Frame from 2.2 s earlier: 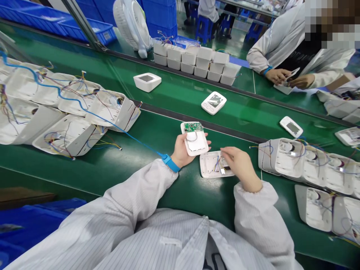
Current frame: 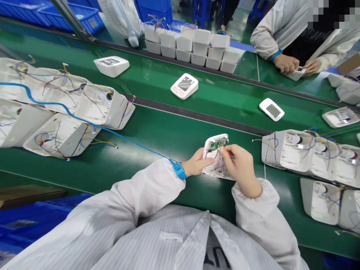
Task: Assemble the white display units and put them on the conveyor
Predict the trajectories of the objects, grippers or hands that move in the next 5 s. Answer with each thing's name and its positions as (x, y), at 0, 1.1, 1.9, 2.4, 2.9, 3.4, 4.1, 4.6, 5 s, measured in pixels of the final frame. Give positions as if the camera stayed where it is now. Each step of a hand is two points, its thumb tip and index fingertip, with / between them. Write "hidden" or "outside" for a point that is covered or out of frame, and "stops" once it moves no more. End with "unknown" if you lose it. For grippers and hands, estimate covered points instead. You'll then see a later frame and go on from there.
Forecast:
white front panel with display: (214, 151) (223, 145) (221, 146) (213, 144) (212, 141) (214, 143) (219, 145) (221, 148) (216, 144)
left hand: (217, 160)/(223, 153) (206, 139)/(214, 131) (215, 170)/(223, 137) (216, 169)/(217, 134) (212, 162)/(215, 134) (212, 162)/(217, 135) (218, 166)/(225, 138) (221, 167)/(228, 140) (215, 162)/(219, 136)
right hand: (221, 150)/(223, 155) (227, 152)/(224, 152) (226, 156)/(221, 156) (218, 150)/(219, 153) (218, 150)/(217, 151) (217, 151)/(217, 152) (220, 150)/(218, 155) (219, 151)/(218, 154) (226, 152)/(225, 151)

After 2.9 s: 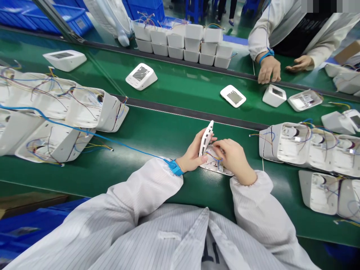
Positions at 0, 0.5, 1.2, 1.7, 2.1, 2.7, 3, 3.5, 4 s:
white front panel with display: (207, 139) (209, 140) (214, 142) (217, 145) (211, 141) (214, 142) (214, 142) (214, 141) (218, 149)
white back housing with wires: (217, 161) (217, 161) (217, 161) (217, 161) (220, 160) (220, 161) (224, 163) stops
left hand: (207, 159)/(210, 131) (208, 160)/(212, 132) (213, 163)/(219, 135) (217, 164)/(223, 136) (210, 159)/(214, 132) (214, 162)/(217, 133) (215, 163)/(218, 133) (215, 162)/(217, 133) (219, 170)/(222, 137)
right hand: (214, 147)/(214, 148) (213, 148)/(214, 149) (216, 147)/(215, 152) (215, 148)/(214, 151) (222, 148)/(222, 148) (225, 147)/(222, 146) (220, 159)/(214, 158) (221, 151)/(216, 152) (221, 151)/(219, 151)

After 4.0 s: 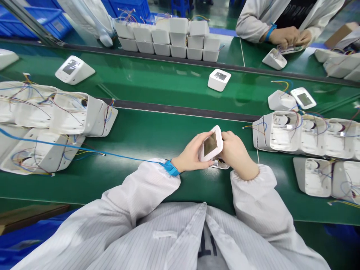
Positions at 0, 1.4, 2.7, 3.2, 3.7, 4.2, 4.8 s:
white front panel with display: (211, 144) (181, 152) (177, 151) (167, 131) (171, 141) (154, 120) (95, 69)
white back housing with wires: (218, 160) (196, 138) (189, 135) (176, 118) (171, 134) (173, 118) (102, 72)
white back housing with wires: (282, 101) (282, 101) (282, 101) (282, 101) (282, 101) (282, 101) (194, 89)
left hand: (214, 165)/(214, 132) (205, 141)/(206, 133) (201, 137)/(204, 136) (194, 130)/(192, 118) (208, 149)/(197, 127) (196, 132)/(190, 117) (192, 130)/(195, 125)
right hand: (215, 146)/(213, 146) (213, 136)/(214, 127) (212, 134)/(213, 130) (207, 140)/(210, 132) (206, 144)/(205, 134) (221, 121)/(224, 121) (192, 98)/(198, 91)

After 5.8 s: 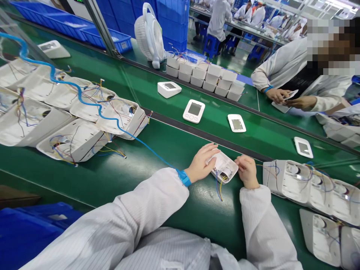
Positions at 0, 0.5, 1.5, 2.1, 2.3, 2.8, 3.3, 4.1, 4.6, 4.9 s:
white back housing with wires: (223, 166) (223, 166) (230, 189) stops
white front panel with display: (237, 123) (230, 121) (279, 181) (249, 182) (250, 183) (255, 179) (262, 182) (262, 186) (268, 190) (274, 192)
left hand: (215, 159)/(221, 151) (220, 164)/(220, 154) (222, 169)/(224, 156) (215, 167)/(227, 162) (219, 170)/(227, 164) (221, 174)/(228, 166) (224, 181)/(229, 166) (224, 184)/(230, 175) (223, 180)/(228, 177) (223, 179)/(228, 176)
right hand: (237, 158)/(236, 167) (221, 134)/(223, 129) (237, 166)/(235, 162) (235, 218)/(228, 209) (233, 180)/(227, 173) (232, 171)/(231, 173) (226, 171)/(224, 174) (227, 175)/(233, 160) stops

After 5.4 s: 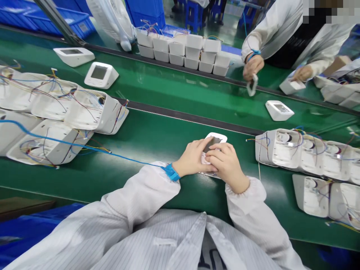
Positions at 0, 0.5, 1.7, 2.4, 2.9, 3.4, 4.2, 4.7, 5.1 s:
white front panel with display: (214, 146) (204, 146) (205, 145) (210, 148) (207, 146) (207, 146) (211, 152) (215, 156) (216, 164)
left hand: (215, 163)/(213, 139) (208, 166)/(207, 134) (206, 165)/(209, 136) (210, 166)/(215, 139) (207, 164)/(211, 137) (207, 164)/(211, 137) (212, 172)/(216, 140) (213, 174)/(221, 147) (212, 183)/(224, 157)
right hand: (212, 155)/(208, 160) (215, 153)/(213, 154) (210, 151)/(209, 154) (210, 152)/(210, 154) (216, 152)/(214, 149) (216, 154)/(216, 152) (214, 157)/(210, 160) (217, 156)/(214, 157) (224, 146)/(220, 145)

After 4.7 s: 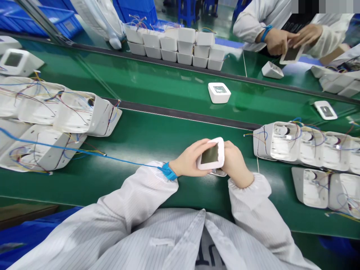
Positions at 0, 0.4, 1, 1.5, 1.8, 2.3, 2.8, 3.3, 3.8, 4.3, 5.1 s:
white back housing with wires: (217, 170) (215, 165) (213, 156) (208, 146) (210, 149) (209, 142) (211, 129) (203, 144) (205, 142) (220, 122) (208, 96)
white front panel with display: (211, 154) (213, 161) (212, 154) (207, 158) (209, 161) (209, 155) (206, 137) (203, 150) (205, 149) (220, 123) (207, 93)
left hand: (211, 172)/(217, 144) (210, 181)/(221, 154) (216, 169)/(215, 144) (206, 150)/(208, 145) (208, 154)/(210, 148) (202, 145)/(206, 143) (193, 133)/(196, 128) (209, 155)/(199, 135) (206, 151)/(199, 130) (208, 155)/(210, 142) (205, 149)/(206, 151)
right hand: (214, 153)/(212, 154) (220, 143)/(216, 142) (218, 137)/(216, 135) (217, 142)/(214, 135) (216, 143)/(215, 141) (216, 141)/(215, 138) (207, 147)/(208, 139) (205, 152)/(205, 140) (209, 150)/(209, 137) (229, 126)/(226, 125) (201, 137)/(199, 139)

